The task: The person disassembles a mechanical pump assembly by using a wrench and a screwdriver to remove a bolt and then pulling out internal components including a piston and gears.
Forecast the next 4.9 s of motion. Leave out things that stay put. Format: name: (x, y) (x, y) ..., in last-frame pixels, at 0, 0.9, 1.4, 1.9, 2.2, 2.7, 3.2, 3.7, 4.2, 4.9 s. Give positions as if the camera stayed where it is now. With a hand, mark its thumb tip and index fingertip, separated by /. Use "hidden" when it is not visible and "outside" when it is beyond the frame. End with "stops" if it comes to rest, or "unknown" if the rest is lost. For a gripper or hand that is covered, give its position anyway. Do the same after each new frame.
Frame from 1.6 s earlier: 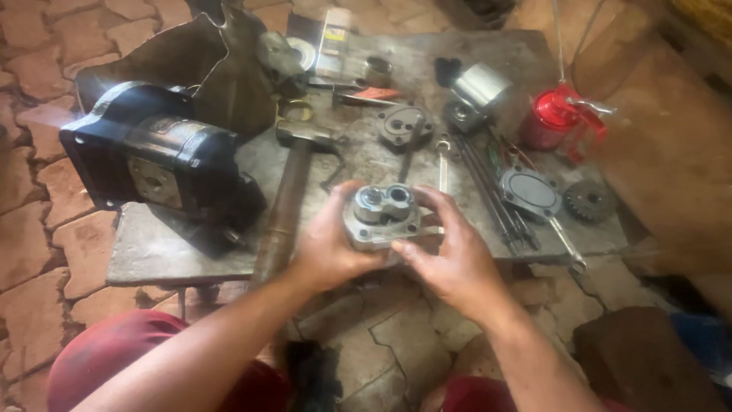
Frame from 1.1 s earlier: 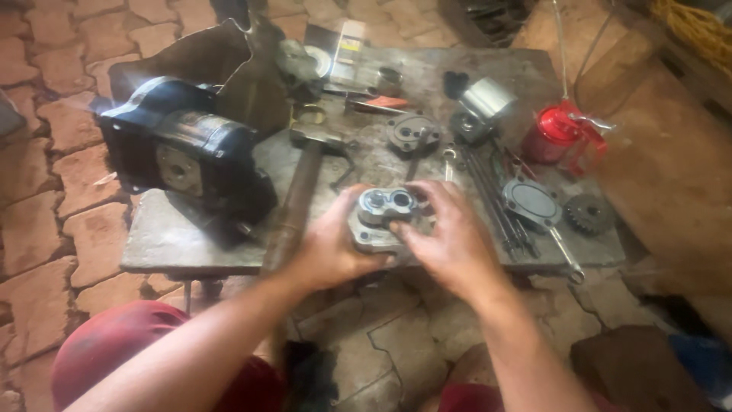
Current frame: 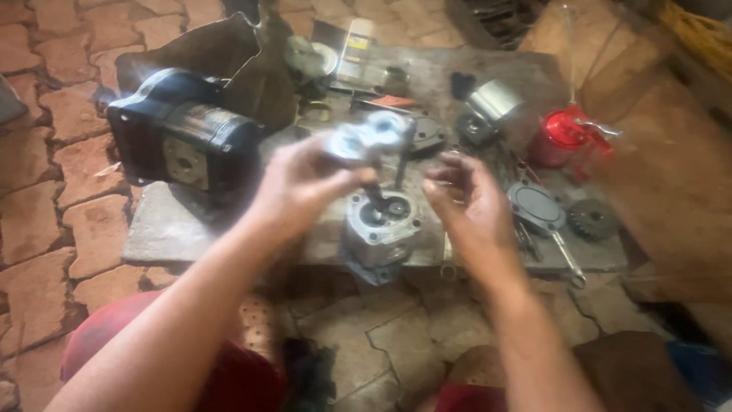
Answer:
silver pump housing: (382, 227) (382, 227) (382, 227) (382, 227) (382, 215) (384, 223) (384, 223) (384, 223) (397, 217) (399, 173)
gear shafts with silver bushing block: (368, 143) (465, 201) (475, 196) (469, 195) (473, 195) stops
long dark bolt: (403, 162) (403, 162) (403, 162) (403, 162) (394, 156) (401, 149) (401, 149) (401, 149) (409, 146) (388, 109)
black pump mounting flange with metal face: (375, 271) (375, 271) (375, 271) (376, 266) (376, 263) (369, 261) (369, 261) (369, 261) (386, 257) (482, 201)
left hand: (369, 178)/(368, 152) (475, 212)/(442, 193) (421, 180)/(406, 159) (404, 255)/(368, 175) (403, 237)/(381, 186) (385, 218)/(381, 194) (377, 214)/(395, 197) (395, 202)/(392, 175) (409, 241)/(386, 160) (363, 142)/(391, 139)
right hand: (426, 185)/(438, 155) (450, 228)/(472, 204) (457, 203)/(492, 194) (457, 208)/(482, 199) (424, 199)/(431, 190) (419, 206)/(422, 194) (418, 217)/(418, 207) (419, 220)/(417, 204) (430, 219)/(425, 206) (470, 224)/(478, 178)

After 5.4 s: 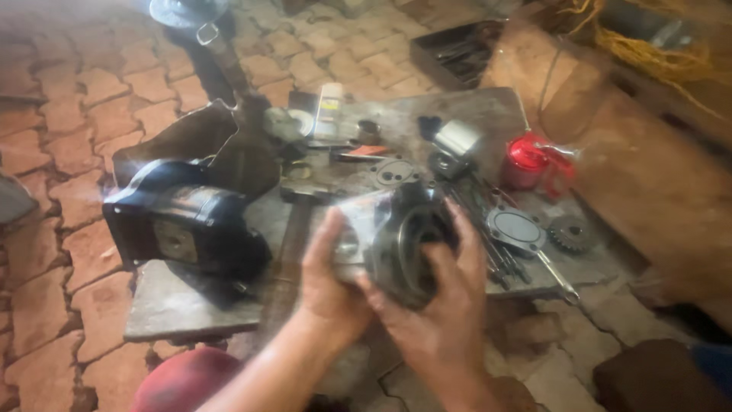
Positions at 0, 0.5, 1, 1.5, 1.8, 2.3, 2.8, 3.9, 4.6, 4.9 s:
silver pump housing: (360, 238) (390, 212) (425, 226) (445, 231) (446, 230) (442, 230) (449, 231) (368, 286) (332, 284) (312, 293)
long dark bolt: (315, 198) (303, 242) (334, 240) (331, 248) (333, 250) (340, 249) (345, 250) (291, 297) (287, 286) (285, 280)
black pump mounting flange with metal face: (412, 246) (432, 188) (461, 206) (486, 208) (489, 206) (485, 204) (496, 204) (405, 309) hidden hidden
left hand: (328, 212)/(377, 206) (319, 214)/(388, 224) (339, 215)/(341, 230) (331, 240)/(314, 250) (333, 250)/(314, 254) (337, 235)/(323, 264) (337, 233)/(331, 264) (287, 275)/(260, 294) (344, 287)/(312, 303) (358, 269)/(318, 273)
right hand: (361, 284)/(416, 229) (444, 201)/(443, 186) (492, 200)/(475, 191) (513, 205)/(499, 195) (517, 203)/(503, 195) (512, 201)/(498, 192) (521, 198)/(506, 190) (421, 265)/(399, 262) (370, 264)/(368, 255) (356, 304)/(367, 266)

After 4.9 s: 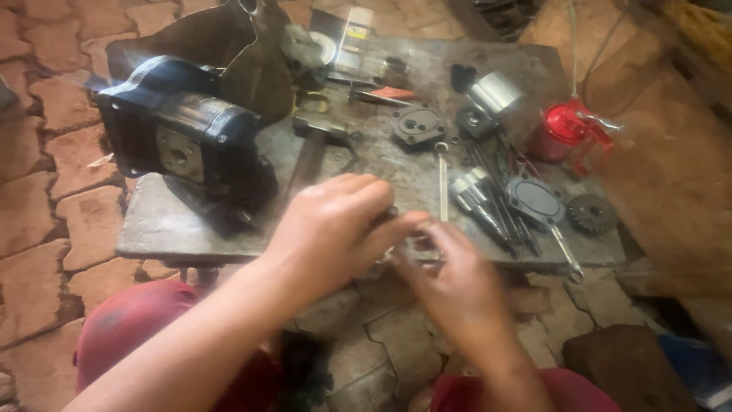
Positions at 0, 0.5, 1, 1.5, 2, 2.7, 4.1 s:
long dark bolt: (392, 214) (394, 211) (398, 201) stops
left hand: (417, 220)/(371, 218) (395, 206)/(404, 187) (396, 198)/(404, 174) (398, 192)/(407, 175) (408, 191)/(410, 154) (402, 191)/(406, 162) (397, 199)/(394, 178)
right hand: (395, 256)/(407, 219) (381, 244)/(392, 215) (381, 233)/(389, 214) (381, 228)/(386, 211) (386, 228)/(383, 212) (389, 224)/(388, 206) (377, 234)/(376, 208)

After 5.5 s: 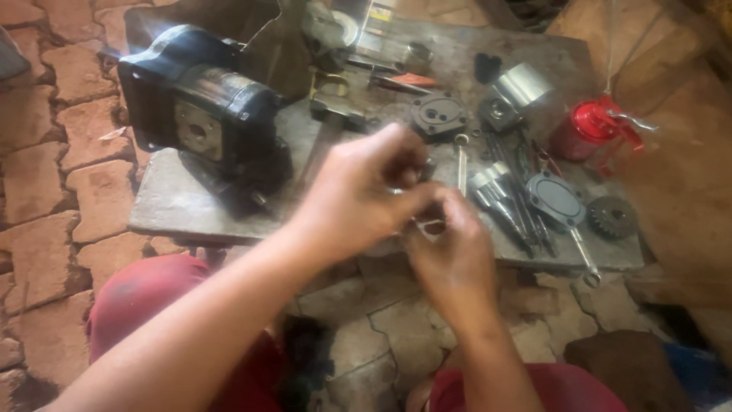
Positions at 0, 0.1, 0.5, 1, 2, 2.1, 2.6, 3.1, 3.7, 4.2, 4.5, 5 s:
long dark bolt: (424, 177) (425, 178) (425, 182) (425, 183) (426, 182) (424, 183) (419, 179) (422, 178) (429, 178) (430, 171) (429, 168) (507, 112)
left hand: (434, 190)/(427, 159) (437, 197)/(440, 148) (427, 188)/(422, 166) (414, 189)/(428, 162) (419, 192)/(431, 160) (414, 190)/(420, 160) (418, 192)/(436, 160) (432, 186)/(439, 152) (422, 188)/(441, 159) (436, 182)/(443, 140) (436, 176)/(423, 153) (403, 174)/(403, 139)
right hand: (405, 223)/(414, 196) (417, 229)/(416, 199) (397, 227)/(408, 195) (400, 221)/(405, 194) (409, 219)/(405, 193) (407, 218)/(403, 192) (404, 216)/(400, 191) (405, 217)/(401, 190) (403, 215)/(402, 190) (414, 207)/(414, 185) (404, 213)/(407, 193) (465, 142)/(474, 114)

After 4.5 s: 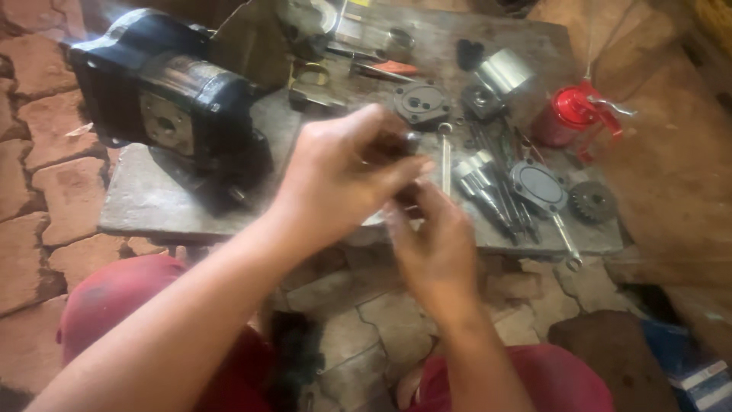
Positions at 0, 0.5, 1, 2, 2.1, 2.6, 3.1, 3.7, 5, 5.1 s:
silver pump housing: (375, 214) (375, 214) (375, 214) (394, 200) (393, 199) (372, 190) (381, 191) (395, 198) (381, 204) (381, 204)
long dark bolt: (408, 158) (491, 94) (589, 139) (440, 164) stops
long silver ring wrench: (446, 172) (446, 172) (446, 172) (446, 172) (446, 172) (455, 195) (457, 198) (462, 191) (492, 205) (510, 207)
left hand: (419, 166)/(405, 142) (385, 164)/(384, 128) (368, 255)/(370, 140) (376, 243)/(387, 162) (372, 245)/(388, 162) (376, 237)/(373, 124) (375, 231)/(385, 143) (392, 230)/(394, 149) (380, 242)/(400, 141) (355, 255)/(422, 160)
right hand: (387, 205)/(390, 184) (447, 129)/(456, 99) (597, 131)/(590, 131) (426, 252)/(441, 218) (432, 253)/(438, 221) (450, 236)/(455, 235) (437, 260)/(444, 243) (423, 262)/(428, 214) (472, 245)/(461, 233) (482, 247)/(470, 235)

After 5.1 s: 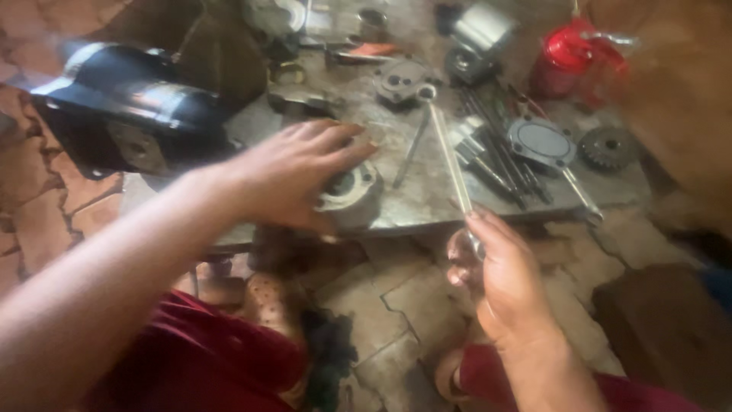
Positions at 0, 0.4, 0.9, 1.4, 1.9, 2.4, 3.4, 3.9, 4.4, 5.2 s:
silver pump housing: (347, 189) (355, 152) (359, 157) (364, 148) (387, 128) (383, 117) (308, 72) (263, 69) (239, 100) (267, 166)
long silver ring wrench: (451, 164) (487, 141) (451, 164) (416, 211) (424, 183) (424, 163) (419, 185) (419, 186) (416, 175) (411, 166)
black pump mounting flange with metal face: hidden (355, 207) (355, 209) (363, 205) (356, 151) stops
left hand: (341, 244)/(390, 136) (374, 198)/(321, 130) (370, 195)/(332, 108) (382, 185)/(327, 100) (413, 151)/(336, 81) (411, 142)/(328, 72) (286, 52)/(316, 51) (210, 51)/(269, 31) (215, 109)/(232, 62) (325, 213)/(269, 113)
right hand: (473, 217)/(461, 207) (469, 223)/(469, 204) (440, 234)/(446, 218) (397, 259)/(402, 246) (402, 218)/(389, 219) (400, 204)/(379, 226) (403, 218)/(396, 240) (417, 218)/(432, 223) (423, 210)/(448, 208) (416, 202)/(431, 173)

